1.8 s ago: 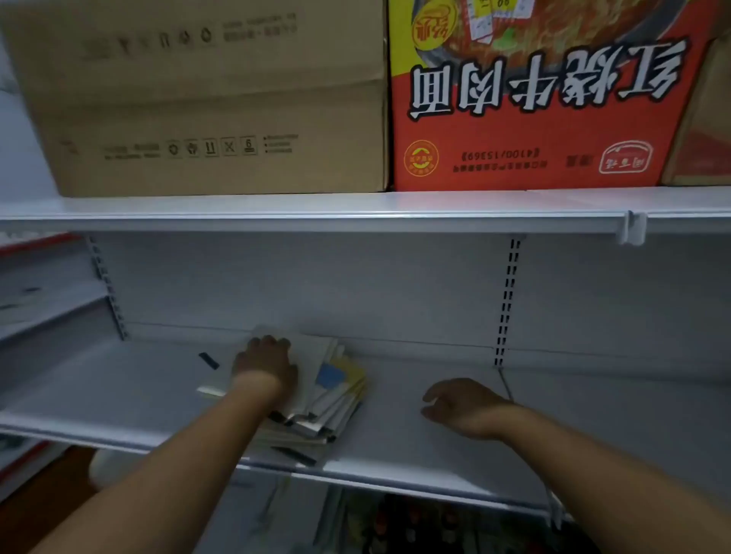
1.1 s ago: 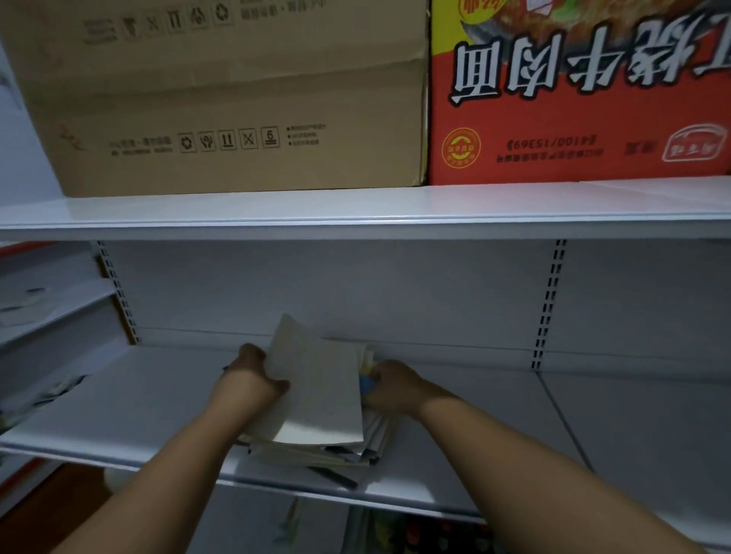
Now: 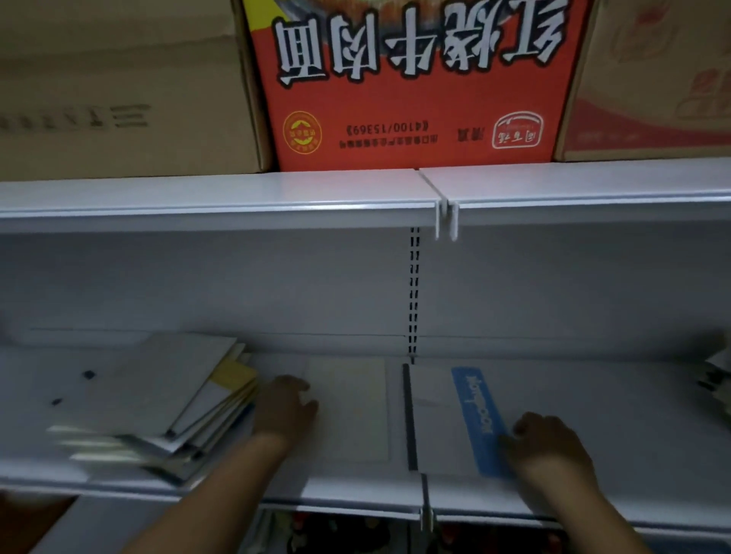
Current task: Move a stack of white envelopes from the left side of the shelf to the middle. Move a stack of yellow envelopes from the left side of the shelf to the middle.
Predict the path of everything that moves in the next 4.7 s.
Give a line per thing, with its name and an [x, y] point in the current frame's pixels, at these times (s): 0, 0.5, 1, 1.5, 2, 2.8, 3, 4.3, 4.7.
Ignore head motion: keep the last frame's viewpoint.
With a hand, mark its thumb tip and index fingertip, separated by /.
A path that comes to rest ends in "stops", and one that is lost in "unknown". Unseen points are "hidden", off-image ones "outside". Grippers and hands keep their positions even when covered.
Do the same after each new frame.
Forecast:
cream notebook: [146, 383] [147, 385] [165, 352] [333, 400] [330, 374] [330, 374] hidden hidden hidden
yellow-striped white notebook: [211, 394] [189, 399] [224, 394] [427, 413] [359, 415] [359, 415] hidden hidden hidden
cream notebook: hidden hidden hidden [138, 386] [138, 386] [281, 359] [333, 396] [318, 440] hidden
yellow-striped white notebook: hidden hidden hidden [204, 404] [204, 404] [381, 379] [443, 416] [436, 450] hidden
cream notebook: hidden hidden hidden hidden hidden [142, 392] [142, 392] [299, 366] [315, 389]
yellow-striped white notebook: hidden hidden hidden hidden hidden hidden [222, 406] [408, 384] [424, 411]
left hand: [315, 400]/[305, 388] [118, 379]/[86, 386] [138, 337]/[137, 328] [300, 410]/[291, 389] [137, 387]/[109, 376] [259, 358]/[256, 351] [307, 396]/[298, 390] [272, 374]/[266, 371] [268, 375]/[266, 357]
right hand: [498, 432]/[513, 440] [217, 375]/[243, 366] [290, 380]/[287, 379] [488, 456]/[502, 469] [260, 388]/[263, 394] [417, 386]/[426, 385] [483, 436]/[505, 444] [452, 403]/[456, 400] [433, 409]/[446, 401]

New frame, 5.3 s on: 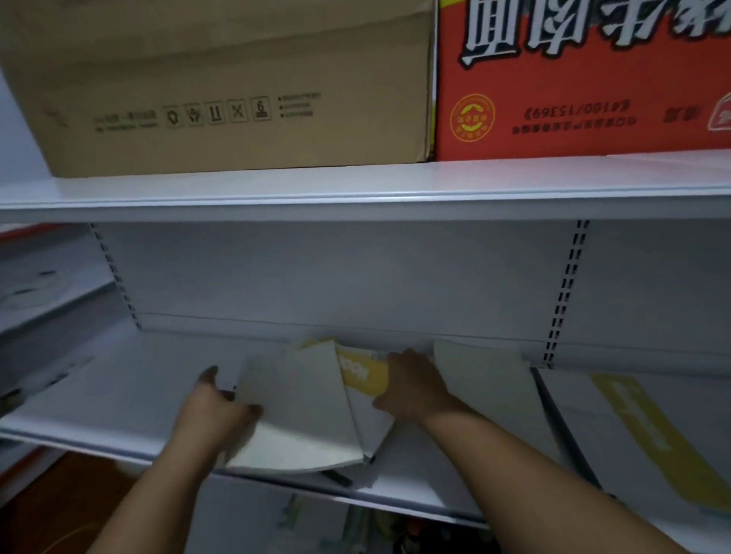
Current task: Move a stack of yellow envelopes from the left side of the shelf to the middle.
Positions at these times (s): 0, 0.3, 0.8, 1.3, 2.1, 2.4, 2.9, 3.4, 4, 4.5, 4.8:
cream notebook: [297, 409] [408, 374] [508, 401] [507, 399] hidden hidden hidden hidden hidden hidden hidden
yellow-striped white notebook: [365, 394] [489, 382] [634, 437] [645, 437] hidden hidden hidden hidden hidden hidden hidden
cream notebook: hidden hidden [305, 391] [317, 398] [494, 392] [503, 397] [503, 397] [503, 397] hidden hidden hidden
yellow-striped white notebook: hidden hidden [375, 399] [366, 406] [645, 419] [643, 432] [643, 432] [643, 432] hidden hidden hidden
cream notebook: hidden hidden hidden hidden [320, 399] [320, 399] [302, 417] [274, 378] [510, 382] [502, 388] [502, 388]
yellow-striped white notebook: hidden hidden hidden hidden [386, 400] [378, 400] [364, 401] [358, 400] [620, 411] [632, 424] [632, 424]
cream notebook: hidden hidden hidden hidden hidden hidden hidden hidden [349, 393] [349, 393] [310, 407]
yellow-striped white notebook: hidden hidden hidden hidden hidden hidden hidden hidden hidden [392, 402] [369, 392]
left hand: [260, 410]/[221, 372] [362, 366]/[364, 344] [458, 380]/[447, 354] [288, 408]/[250, 400] [449, 392]/[434, 375] [421, 383]/[417, 367] [276, 429]/[240, 403] [233, 386]/[222, 358] [447, 388]/[442, 374] [328, 397]/[297, 385] [281, 431]/[253, 420]
right hand: [378, 398]/[392, 376] [531, 384]/[524, 392] [686, 453]/[691, 450] [359, 403]/[376, 379] [700, 471]/[713, 479] [647, 432]/[667, 422] [364, 422]/[378, 388] [375, 429]/[400, 384] [667, 445]/[681, 455] [470, 387]/[471, 372] [385, 411]/[394, 390]

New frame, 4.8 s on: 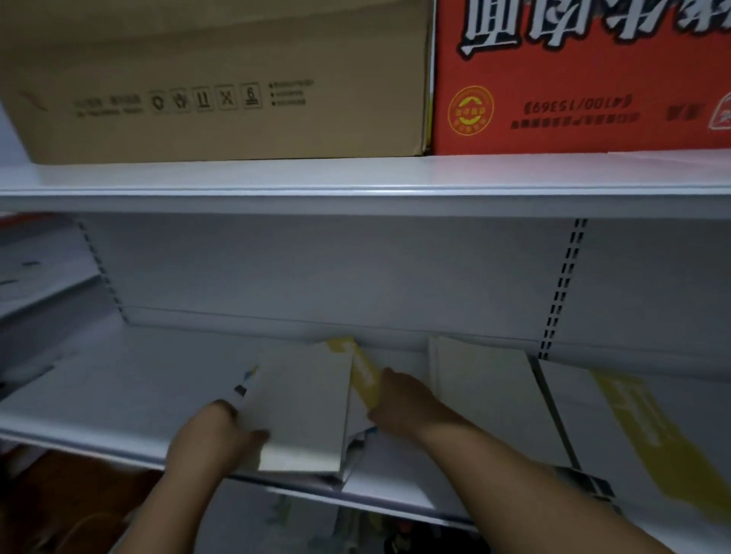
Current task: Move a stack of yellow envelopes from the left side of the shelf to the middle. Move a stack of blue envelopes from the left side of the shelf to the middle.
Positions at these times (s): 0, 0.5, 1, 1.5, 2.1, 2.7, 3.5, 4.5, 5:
cream notebook: [297, 409] [395, 369] [561, 391] [500, 397] [500, 397] hidden hidden hidden hidden
yellow-striped white notebook: [360, 391] [418, 347] [632, 427] [625, 421] [625, 421] hidden hidden hidden hidden
cream notebook: hidden hidden [305, 397] [302, 404] [341, 358] [491, 394] [491, 394] hidden hidden
yellow-striped white notebook: hidden hidden [372, 401] [359, 404] [437, 339] [612, 415] [612, 415] hidden hidden
cream notebook: hidden hidden hidden hidden hidden [297, 399] [249, 429] [511, 395] [473, 401]
yellow-striped white notebook: hidden hidden hidden hidden hidden [270, 374] [327, 396] [627, 419] [621, 422]
left hand: [269, 431]/[240, 419] [340, 398]/[310, 365] [444, 394]/[432, 366] [277, 416]/[245, 414] [300, 374]/[292, 363] [409, 391]/[389, 374] [231, 460]/[214, 437] [443, 400]/[421, 373] [283, 416]/[271, 419]
right hand: [376, 410]/[384, 389] [428, 381]/[419, 367] [689, 476]/[705, 479] [374, 387]/[379, 365] [485, 371]/[479, 358] [632, 423]/[648, 404] [329, 409]/[342, 376] [659, 469]/[676, 462] [413, 424]/[426, 447]

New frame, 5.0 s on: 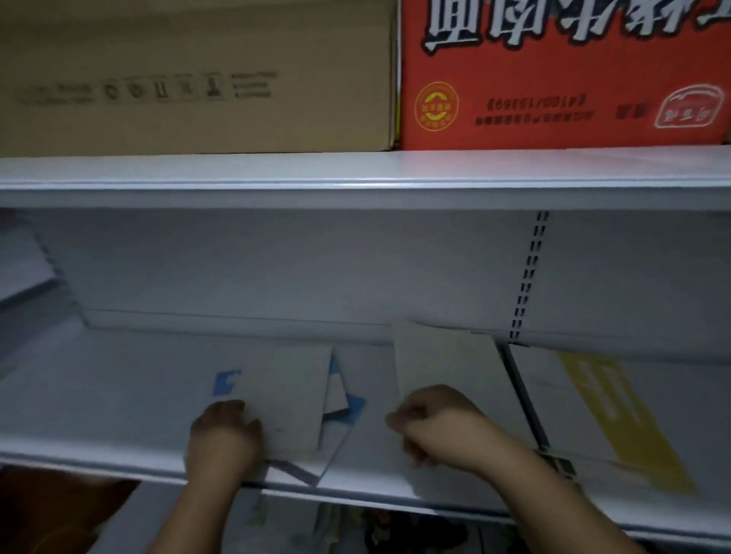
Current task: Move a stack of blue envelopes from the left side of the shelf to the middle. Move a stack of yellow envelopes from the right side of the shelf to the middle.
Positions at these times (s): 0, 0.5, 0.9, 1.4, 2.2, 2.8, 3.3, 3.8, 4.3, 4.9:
cream notebook: [280, 397] [203, 433] [286, 334] [447, 382] [468, 385] [468, 385] hidden hidden hidden hidden
blue-striped white notebook: [335, 388] [294, 386] [386, 324] [593, 403] [579, 399] hidden hidden hidden hidden hidden
cream notebook: hidden hidden [286, 414] [286, 414] [192, 437] [427, 350] [430, 367] stops
blue-striped white notebook: [331, 440] [331, 440] [331, 440] [331, 440] [292, 434] [587, 378] [577, 403] [558, 396] stops
left hand: [254, 416]/[243, 420] [173, 457]/[175, 444] [253, 364]/[258, 353] [395, 371]/[375, 366] [170, 462]/[158, 440] [416, 363]/[401, 343] [449, 365]/[435, 344] [656, 429]/[683, 418] outside outside
right hand: [383, 416]/[396, 438] [310, 404]/[336, 362] [428, 337]/[433, 346] [601, 450]/[631, 504] [301, 439]/[329, 404] [642, 422]/[646, 420] [663, 433]/[658, 428] [661, 438]/[656, 458] outside outside

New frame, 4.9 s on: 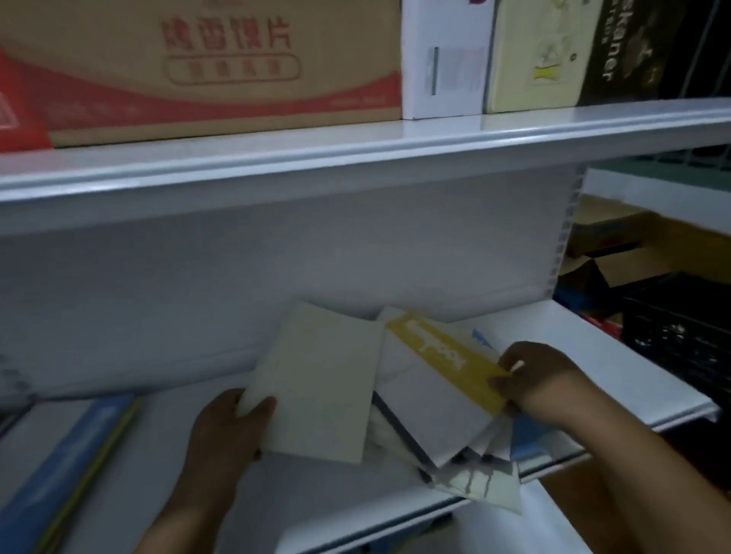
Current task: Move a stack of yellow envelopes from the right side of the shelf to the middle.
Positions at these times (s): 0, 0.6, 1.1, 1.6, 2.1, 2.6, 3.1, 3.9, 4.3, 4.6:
cream notebook: [314, 383] [147, 466] [153, 471] [153, 471] [153, 471] hidden hidden hidden hidden hidden
yellow-striped white notebook: [434, 383] [259, 424] [297, 408] [286, 403] hidden hidden hidden hidden hidden hidden
cream notebook: hidden [381, 376] [381, 376] [422, 359] [314, 384] [165, 458] [165, 458] hidden hidden hidden
yellow-striped white notebook: hidden [465, 404] [465, 404] [492, 408] [444, 376] [259, 419] [291, 434] [291, 434] [291, 434] hidden
cream notebook: hidden hidden hidden hidden hidden [427, 359] [431, 370] [158, 457] [155, 463] [155, 463]
blue-striped white notebook: hidden hidden hidden hidden hidden [489, 390] [497, 398] [286, 401] [284, 407] [284, 407]
cream notebook: hidden hidden hidden hidden hidden hidden hidden [412, 369] [412, 369] [452, 381]
blue-striped white notebook: hidden hidden hidden hidden hidden hidden hidden [489, 397] [505, 404] [517, 410]
left hand: [269, 398]/[265, 401] [116, 499]/[98, 464] [269, 494]/[284, 439] [383, 368]/[351, 344] [256, 402]/[248, 396] [114, 500]/[71, 484] [397, 377]/[371, 366] [112, 511]/[64, 511] [308, 397]/[310, 389] [403, 383]/[376, 371]
right hand: [491, 378]/[497, 372] [309, 442]/[303, 413] [348, 429]/[344, 420] [459, 360]/[465, 337] [498, 365]/[494, 369] [332, 385]/[353, 410] [477, 392]/[494, 351] [332, 393]/[341, 402] [454, 358]/[470, 332] [507, 417]/[527, 396]

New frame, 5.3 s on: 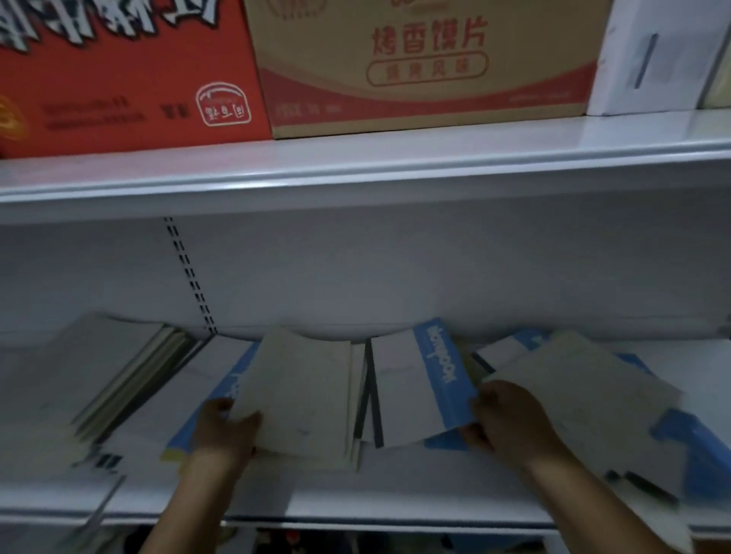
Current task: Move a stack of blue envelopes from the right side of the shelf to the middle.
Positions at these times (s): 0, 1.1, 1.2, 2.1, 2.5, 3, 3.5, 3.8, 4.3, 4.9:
cream notebook: [297, 394] [316, 389] [316, 389] hidden hidden hidden hidden hidden hidden hidden
blue-striped white notebook: [420, 383] [436, 421] hidden hidden hidden hidden hidden hidden hidden hidden
cream notebook: [588, 394] [492, 375] [436, 366] [299, 398] [301, 390] [301, 390] [301, 390] [301, 390] hidden hidden
blue-striped white notebook: [662, 451] [607, 405] [578, 396] [421, 392] [415, 395] [418, 389] [418, 389] [418, 389] [418, 389] hidden
cream notebook: hidden hidden hidden [584, 389] [584, 389] [566, 397] [566, 398] [571, 400] [318, 376] [320, 388]
blue-striped white notebook: hidden hidden hidden [652, 444] [652, 444] [644, 463] [657, 442] [667, 482] [423, 381] [404, 390]
left hand: [259, 412]/[240, 405] [438, 372]/[439, 357] [385, 374]/[387, 351] [320, 411]/[310, 386] [320, 414]/[309, 404] [511, 389]/[490, 361] [541, 418]/[508, 379] [514, 391]/[513, 375] [283, 393]/[277, 376] [521, 397]/[488, 367]
right hand: [475, 404]/[471, 419] [624, 412]/[645, 390] [589, 409]/[628, 381] [462, 392]/[470, 372] [463, 373]/[456, 354] [610, 425]/[634, 389] [616, 458]/[655, 405] [688, 456]/[691, 453] [452, 403]/[459, 408] [647, 418]/[650, 399]

